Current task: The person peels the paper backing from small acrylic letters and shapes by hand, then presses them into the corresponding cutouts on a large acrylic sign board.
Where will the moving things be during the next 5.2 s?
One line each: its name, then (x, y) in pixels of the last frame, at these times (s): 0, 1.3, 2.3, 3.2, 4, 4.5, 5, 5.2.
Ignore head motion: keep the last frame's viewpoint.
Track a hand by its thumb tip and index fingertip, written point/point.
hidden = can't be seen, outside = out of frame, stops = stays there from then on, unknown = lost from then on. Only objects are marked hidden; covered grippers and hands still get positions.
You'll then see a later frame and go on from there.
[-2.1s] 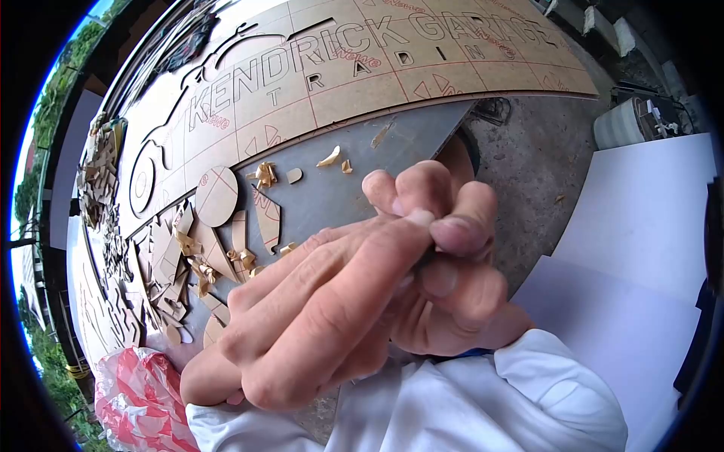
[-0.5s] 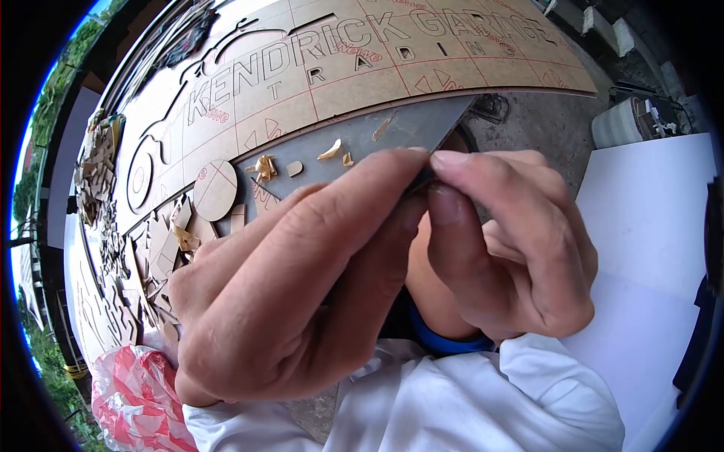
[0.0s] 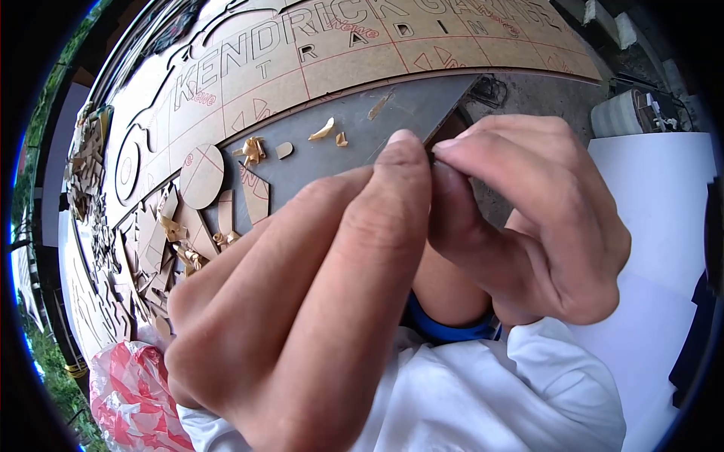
small rounded black acrylic piece: (431, 158) (459, 225) (466, 253) (476, 261) (490, 264) (480, 264) (458, 234) (460, 234)
left hand: (363, 192)/(402, 138) (423, 276)/(440, 162) (431, 299)/(441, 224) (474, 319)/(448, 209) (413, 293)/(460, 213) (404, 282)/(446, 211) (376, 267)/(413, 191) (369, 265)/(422, 194)
right hand: (428, 155)/(465, 133) (480, 197)/(516, 171) (441, 254)/(509, 214) (478, 252)/(531, 236) (477, 268)/(541, 259) (479, 294)/(514, 256) (427, 230)/(464, 236) (463, 265)/(525, 233)

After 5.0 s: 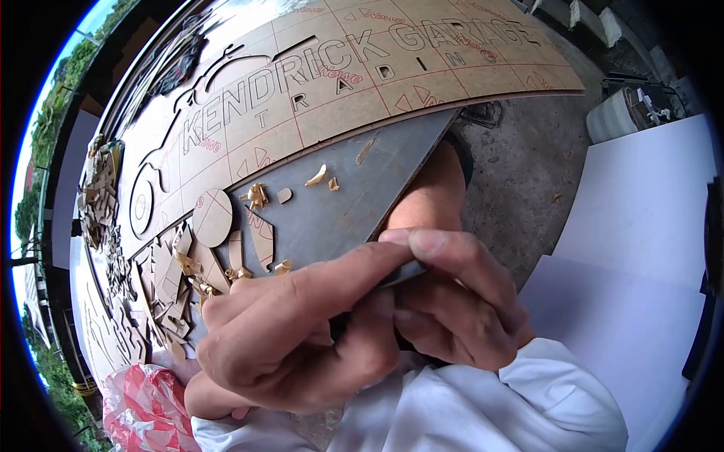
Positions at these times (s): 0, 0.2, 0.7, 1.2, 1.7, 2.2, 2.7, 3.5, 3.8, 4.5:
small rounded black acrylic piece: (404, 273) (397, 276) (408, 294) (381, 282) (396, 312) (394, 336) (388, 326) (401, 365) (400, 341) (394, 318)
left hand: (340, 300)/(364, 245) (335, 299)/(368, 248) (335, 316)/(376, 262) (316, 305)/(336, 252) (349, 317)/(366, 278) (346, 335)/(362, 287) (348, 340)/(370, 295) (342, 360)/(381, 310) (354, 338)/(388, 280) (330, 320)/(345, 284)
right hand: (384, 271)/(410, 275) (402, 299)/(448, 272) (410, 315)/(444, 284) (387, 308)/(412, 278) (403, 338)/(412, 317) (398, 333)/(390, 339) (407, 328)/(430, 338) (414, 388)/(466, 416) (428, 313)/(463, 281) (393, 333)/(374, 262)

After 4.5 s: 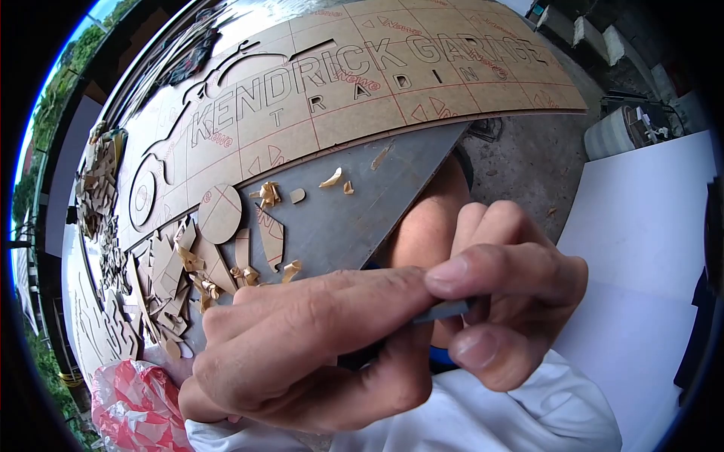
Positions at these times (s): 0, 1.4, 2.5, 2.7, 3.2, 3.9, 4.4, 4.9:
small rounded black acrylic piece: (443, 310) (432, 275) (409, 220) (423, 244) (452, 278) (436, 300) (379, 213) (443, 81)
small scrap of brown backing paper: hidden hidden hidden hidden hidden (457, 295) (498, 236) hidden
left hand: (372, 316)/(393, 279) (389, 290)/(386, 269) (388, 295)/(385, 181) (412, 307)/(404, 211) (431, 330)/(450, 237) (431, 317)/(444, 265) (367, 213)/(381, 194) (443, 75)/(442, 69)
right hand: (443, 324)/(434, 256) (451, 302)/(411, 286) (441, 251)/(451, 197) (451, 262)/(455, 228) (456, 303)/(473, 257) (449, 293)/(482, 264) (508, 240)/(518, 230) (510, 213)/(517, 225)

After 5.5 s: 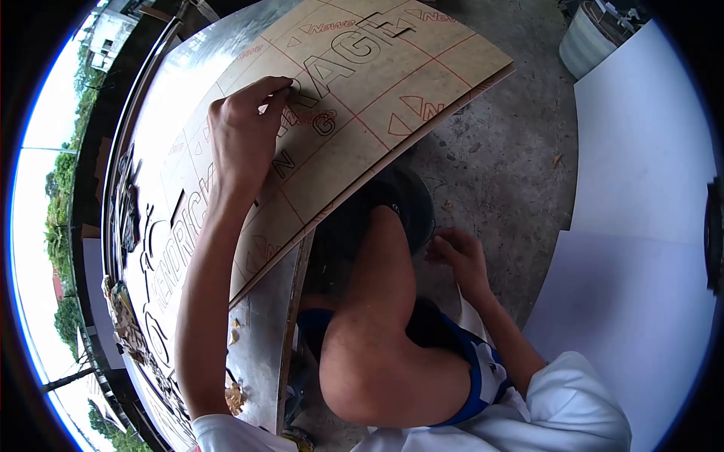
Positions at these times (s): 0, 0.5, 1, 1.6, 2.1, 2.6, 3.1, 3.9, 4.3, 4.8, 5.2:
paper-backed acrylic letter A: (333, 67) (333, 67) (333, 67) (316, 75) (316, 58) (230, 119) (184, 385) outside outside (204, 451) outside
left hand: (283, 91)/(285, 80) (281, 95)/(280, 84) (274, 94)/(278, 82) (277, 87)/(282, 73) (295, 69)/(298, 57) (178, 140)/(192, 95) (143, 389)/(130, 379) outside/(128, 438) outside/(127, 432) outside/(144, 446) outside/(138, 444)
right hand: (438, 243)/(434, 240) (470, 185)/(467, 170) (319, 51)/(308, 41) (309, 46)/(304, 46) (317, 48)/(299, 49) (305, 141)/(283, 130) (212, 438)/(183, 442) outside outside outside outside

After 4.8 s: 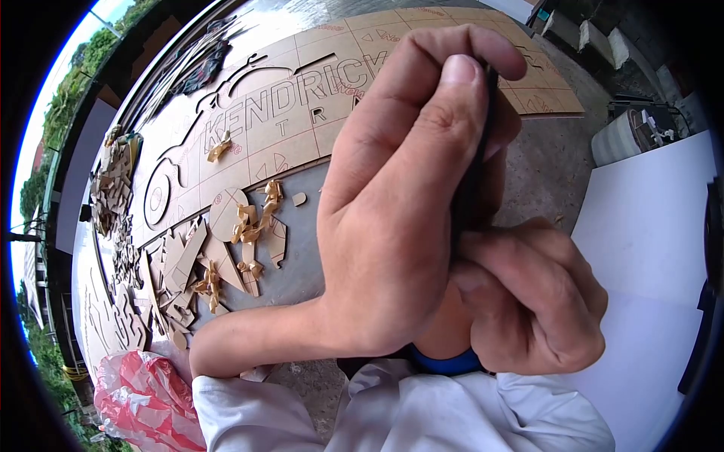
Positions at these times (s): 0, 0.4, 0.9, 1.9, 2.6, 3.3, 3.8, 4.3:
paper-backed acrylic letter A: (474, 167) (474, 171) (481, 188) (480, 195) (460, 193) (469, 205) (453, 181) (458, 183)
left hand: (455, 78)/(493, 67) (460, 83)/(491, 57) (461, 89)/(474, 45) (462, 117)/(421, 27) (437, 117)/(427, 41) (445, 119)/(447, 53) (430, 118)/(436, 57) (421, 120)/(431, 65)
right hand: (459, 266)/(488, 227) (462, 264)/(483, 228) (452, 297)/(491, 261) (456, 292)/(481, 260) (456, 286)/(474, 257) (461, 277)/(476, 254) (456, 280)/(486, 249) (461, 272)/(488, 240)

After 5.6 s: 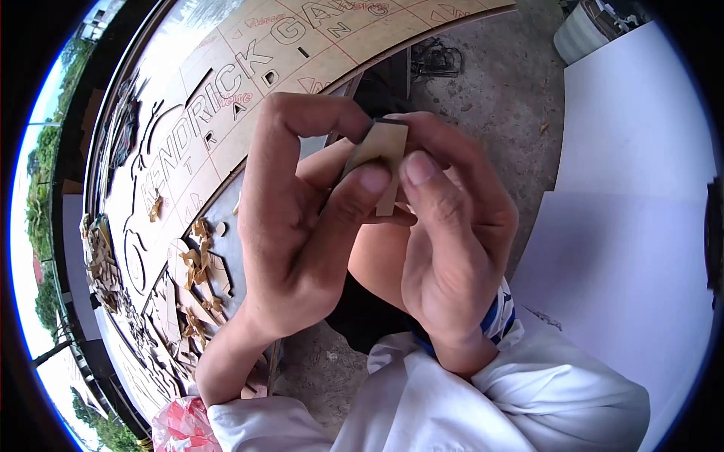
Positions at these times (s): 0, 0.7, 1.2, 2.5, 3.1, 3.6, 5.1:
paper-backed acrylic letter A: (377, 160) (404, 160) (415, 179) (418, 184) (420, 191) stops
left hand: (373, 167)/(348, 116) (412, 171)/(394, 122) (419, 198)/(410, 144) (420, 198)/(391, 144) (428, 203)/(414, 155) (421, 200)/(413, 150) (419, 195)/(416, 151)
right hand: (434, 169)/(400, 120) (420, 172)/(391, 137) (429, 185)/(396, 149) (443, 196)/(401, 157) (432, 190)/(404, 154) (428, 192)/(399, 155) (425, 202)/(404, 167)

